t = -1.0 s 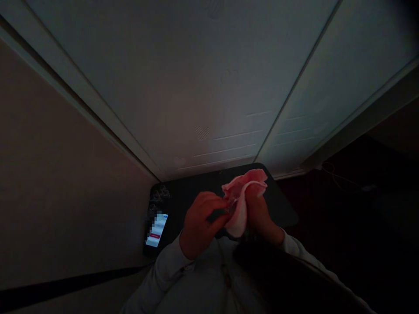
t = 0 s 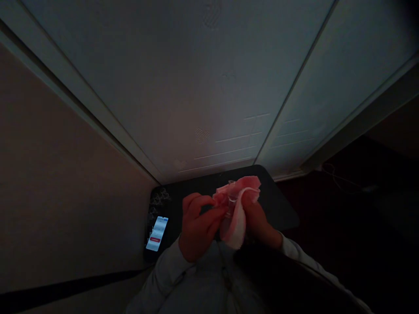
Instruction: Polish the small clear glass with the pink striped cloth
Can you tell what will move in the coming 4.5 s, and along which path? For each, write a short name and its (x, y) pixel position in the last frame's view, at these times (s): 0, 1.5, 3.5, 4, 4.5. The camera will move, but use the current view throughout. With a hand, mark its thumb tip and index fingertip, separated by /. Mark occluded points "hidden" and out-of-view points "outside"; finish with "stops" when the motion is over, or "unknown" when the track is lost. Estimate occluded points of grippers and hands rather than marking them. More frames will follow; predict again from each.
small clear stemmed glass: (227, 202) (213, 205) (222, 206) (211, 205) (217, 209)
pink and white striped cloth: (237, 207) (223, 213) (242, 211) (241, 209) (228, 210)
left hand: (218, 209)/(226, 212) (217, 211)/(213, 197) (216, 212)/(216, 200) (204, 209)/(203, 199) (218, 216)/(217, 202)
right hand: (239, 193)/(223, 196) (211, 214)/(211, 208) (238, 186)/(236, 196) (246, 185)/(235, 196) (230, 196)/(219, 189)

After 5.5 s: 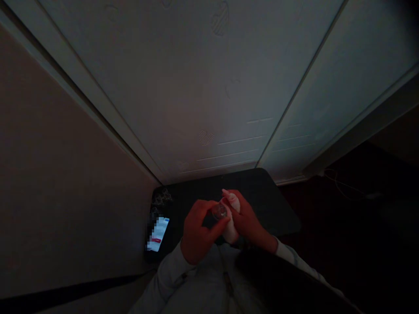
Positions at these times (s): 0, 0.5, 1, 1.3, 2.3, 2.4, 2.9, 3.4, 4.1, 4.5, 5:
small clear stemmed glass: (219, 211) (219, 210) (224, 214) (224, 212) (226, 213) (226, 212) (226, 213) (228, 210) (227, 208) (221, 201) (218, 203)
pink and white striped cloth: (230, 215) (229, 213) (231, 211) (232, 209) (237, 207) (237, 207) (237, 207) (239, 206) (238, 207) (241, 208) (245, 209)
left hand: (224, 216)/(221, 208) (223, 214)/(220, 206) (229, 218)/(227, 210) (228, 219)/(229, 208) (228, 221)/(230, 208) (228, 221)/(229, 209) (228, 223)/(232, 212) (229, 223)/(232, 211) (227, 222)/(232, 211) (214, 221)/(222, 210) (210, 225)/(217, 211)
right hand: (223, 202)/(219, 193) (222, 199)/(221, 193) (223, 200)/(223, 194) (225, 197)/(226, 192) (230, 198)/(234, 191) (231, 198)/(235, 193) (232, 198)/(236, 194) (234, 198)/(242, 194) (233, 198)/(239, 191) (237, 197)/(242, 191) (244, 196)/(240, 187)

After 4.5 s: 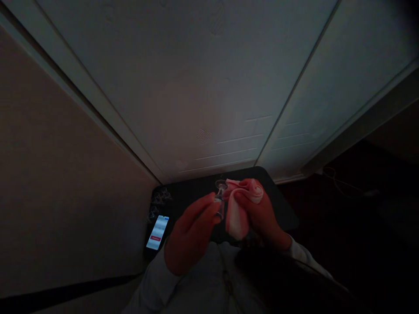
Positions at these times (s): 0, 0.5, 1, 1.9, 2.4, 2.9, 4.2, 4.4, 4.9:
small clear stemmed glass: (219, 197) (216, 199) (221, 202) (215, 204) (209, 199) (210, 196) (209, 195) (209, 192) (213, 199)
left hand: (212, 218)/(221, 206) (208, 221)/(215, 206) (213, 220)/(226, 207) (211, 218)/(209, 202) (205, 205)/(200, 196) (205, 205)/(205, 195) (206, 205)/(206, 195) (206, 202)/(205, 192) (212, 207)/(213, 195)
right hand: (235, 194)/(240, 187) (243, 192)/(239, 184) (251, 192)/(240, 184) (242, 205)/(235, 188) (236, 207)/(232, 188) (237, 208)/(232, 188) (235, 203)/(229, 186) (236, 202)/(230, 187) (227, 207)/(224, 185)

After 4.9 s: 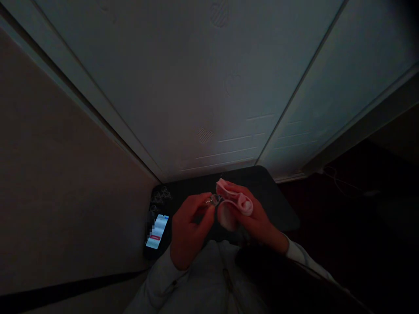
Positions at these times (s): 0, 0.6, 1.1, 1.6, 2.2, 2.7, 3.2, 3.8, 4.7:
small clear stemmed glass: (213, 201) (215, 206) (220, 212) (221, 209) (225, 196) (217, 202) (219, 210) (219, 208) (222, 220)
pink and white striped cloth: (232, 203) (229, 213) (231, 218) (230, 223) (233, 218) (230, 220) (237, 207) (234, 211) (229, 222)
left hand: (211, 208)/(213, 196) (220, 212)/(215, 198) (230, 221)/(225, 201) (221, 213)/(219, 199) (219, 211)/(221, 210) (217, 210)/(219, 204) (221, 214)/(221, 206) (222, 220)/(222, 205) (229, 227)/(231, 214)
right hand: (227, 208)/(224, 186) (222, 213)/(214, 205) (224, 218)/(214, 207) (227, 214)/(217, 209) (231, 200)/(226, 195) (223, 208)/(221, 204) (248, 191)/(233, 198) (234, 193)/(228, 193) (218, 225)/(225, 225)

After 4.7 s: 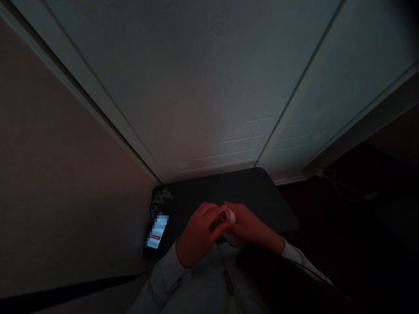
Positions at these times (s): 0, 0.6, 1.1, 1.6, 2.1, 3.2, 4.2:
small clear stemmed glass: (222, 217) (218, 212) (212, 209) (212, 206) (214, 209) (213, 198) (211, 194)
pink and white striped cloth: (229, 220) (243, 208) (233, 214) (222, 219) (226, 213) (226, 195) hidden
left hand: (229, 224)/(231, 211) (220, 219)/(215, 211) (210, 207)/(208, 204) (211, 205)/(208, 201) (217, 213)/(220, 207) (215, 202)/(218, 204) (212, 206)/(214, 209)
right hand: (218, 223)/(225, 223) (251, 185)/(237, 193) unknown

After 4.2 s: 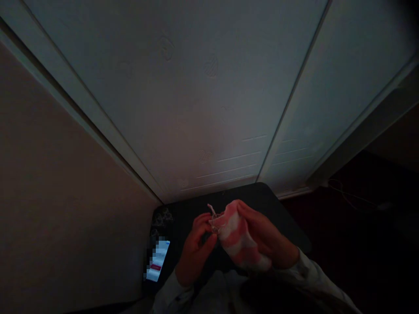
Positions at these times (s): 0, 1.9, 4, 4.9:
small clear stemmed glass: (213, 220) (207, 214) (218, 226) (223, 228)
pink and white striped cloth: hidden hidden (230, 234) (222, 239)
left hand: (215, 234)/(217, 236) (210, 223)/(213, 229) (217, 231)/(221, 230) (214, 227)/(218, 221)

